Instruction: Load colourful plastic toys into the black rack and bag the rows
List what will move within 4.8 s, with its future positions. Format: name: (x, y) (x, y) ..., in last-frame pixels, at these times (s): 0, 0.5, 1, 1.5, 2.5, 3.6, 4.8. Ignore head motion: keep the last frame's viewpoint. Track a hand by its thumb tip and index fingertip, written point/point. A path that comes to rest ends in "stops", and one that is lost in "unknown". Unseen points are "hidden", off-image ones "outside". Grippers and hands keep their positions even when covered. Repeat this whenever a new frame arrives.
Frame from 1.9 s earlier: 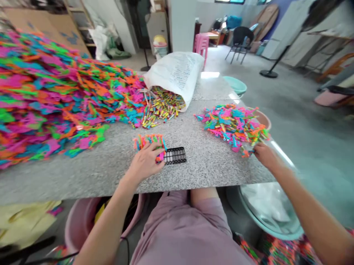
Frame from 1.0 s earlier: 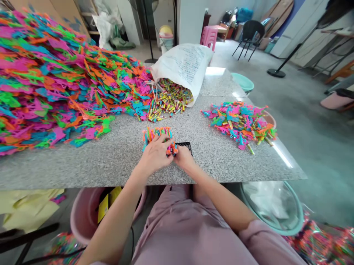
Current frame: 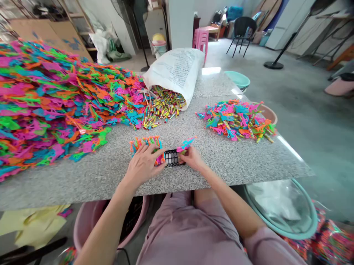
blue and pink plastic toy: (200, 142) (169, 146) (163, 145) hidden hidden hidden hidden
blue and pink plastic toy: hidden hidden hidden (220, 145) (168, 153) hidden hidden

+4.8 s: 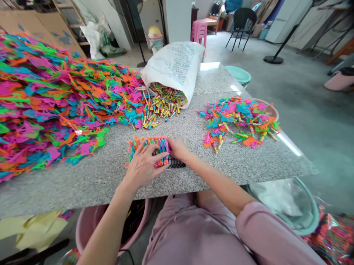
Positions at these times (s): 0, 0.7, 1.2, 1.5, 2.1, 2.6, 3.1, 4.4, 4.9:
pink and orange plastic toy: (209, 140) (206, 142) (183, 153) (178, 154) (178, 151) (168, 154) hidden hidden hidden
blue and pink plastic toy: hidden hidden hidden hidden hidden hidden (221, 140) (173, 144) (166, 144)
left hand: (166, 161)/(168, 153) (171, 160)/(170, 150) (167, 159)/(170, 149) (166, 159)/(170, 149) (166, 157)/(169, 146) (168, 157)/(172, 144) (170, 157)/(172, 151) (167, 156)/(169, 150) (167, 156)/(170, 146)
right hand: (167, 148)/(166, 143) (215, 147)/(213, 146) (174, 163)/(176, 161) (172, 162)/(173, 161) (172, 159)/(173, 159) (169, 158)/(167, 156) (223, 148)/(226, 146) (170, 149)/(169, 147) (167, 144)/(165, 147)

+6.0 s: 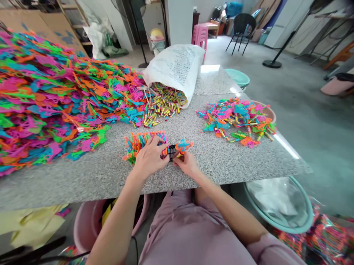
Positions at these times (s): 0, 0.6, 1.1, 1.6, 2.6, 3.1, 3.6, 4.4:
blue and orange plastic toy: (183, 147) (175, 150) (169, 150) hidden hidden hidden hidden hidden
blue and orange plastic toy: hidden hidden hidden (210, 134) (169, 156) hidden hidden hidden
blue and orange plastic toy: hidden hidden hidden hidden (185, 130) (189, 130) (174, 137) hidden
right hand: (174, 160)/(175, 158) (171, 158)/(172, 157) (184, 152)/(184, 146) (204, 144)/(206, 144) (170, 161)/(168, 161) (191, 140)/(195, 135) (170, 146)/(170, 144) (202, 133)/(199, 128)

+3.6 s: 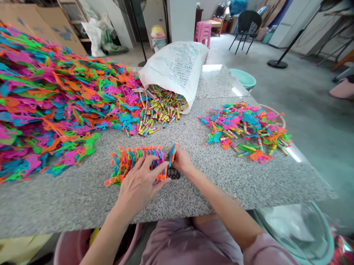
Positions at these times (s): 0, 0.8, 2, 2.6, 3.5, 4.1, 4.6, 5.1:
green and blue plastic toy: (214, 137) (213, 137) (175, 167) (168, 166) hidden hidden hidden hidden
green and orange plastic toy: hidden hidden hidden hidden (196, 145) (165, 152) hidden hidden
pink and orange plastic toy: hidden hidden hidden hidden hidden hidden (229, 140) (197, 162)
left hand: (165, 178)/(167, 164) (168, 174)/(171, 158) (163, 177)/(169, 167) (164, 176)/(168, 162) (166, 176)/(167, 166) (166, 175)/(168, 162) (166, 173)/(170, 161) (167, 175)/(171, 161)
right hand: (168, 161)/(168, 158) (206, 146)/(203, 139) (173, 174)/(174, 173) (169, 171)/(168, 167) (191, 156)/(190, 155) (165, 159)/(164, 156) (227, 143)/(228, 138) (186, 172)/(190, 170)

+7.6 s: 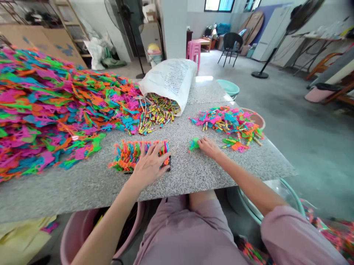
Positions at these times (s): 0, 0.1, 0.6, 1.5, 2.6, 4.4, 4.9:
clear plastic bag: hidden hidden hidden hidden hidden (267, 195) (240, 180)
green and blue plastic toy: (194, 144) (192, 141) (173, 159) hidden hidden hidden hidden
pink and orange plastic toy: (240, 146) (240, 146) (240, 146) (225, 147) (211, 149) hidden hidden
left hand: (169, 163)/(172, 153) (170, 163)/(172, 153) (167, 160)/(171, 153) (170, 163)/(172, 152) (167, 164)/(171, 154) (171, 182)/(173, 171) (213, 195)/(212, 186)
right hand: (203, 144)/(199, 145) (194, 150)/(192, 151) (170, 166)/(170, 167) (228, 153)/(220, 148) (209, 160)/(209, 161) (291, 195)/(301, 201) unknown

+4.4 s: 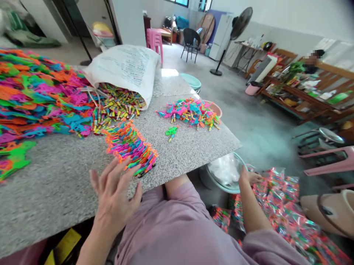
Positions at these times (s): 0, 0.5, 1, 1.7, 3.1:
clear plastic bag: (227, 169) (206, 163) (176, 153) (109, 121) hidden
left hand: (141, 180)/(141, 168) (182, 179)/(181, 171) unknown

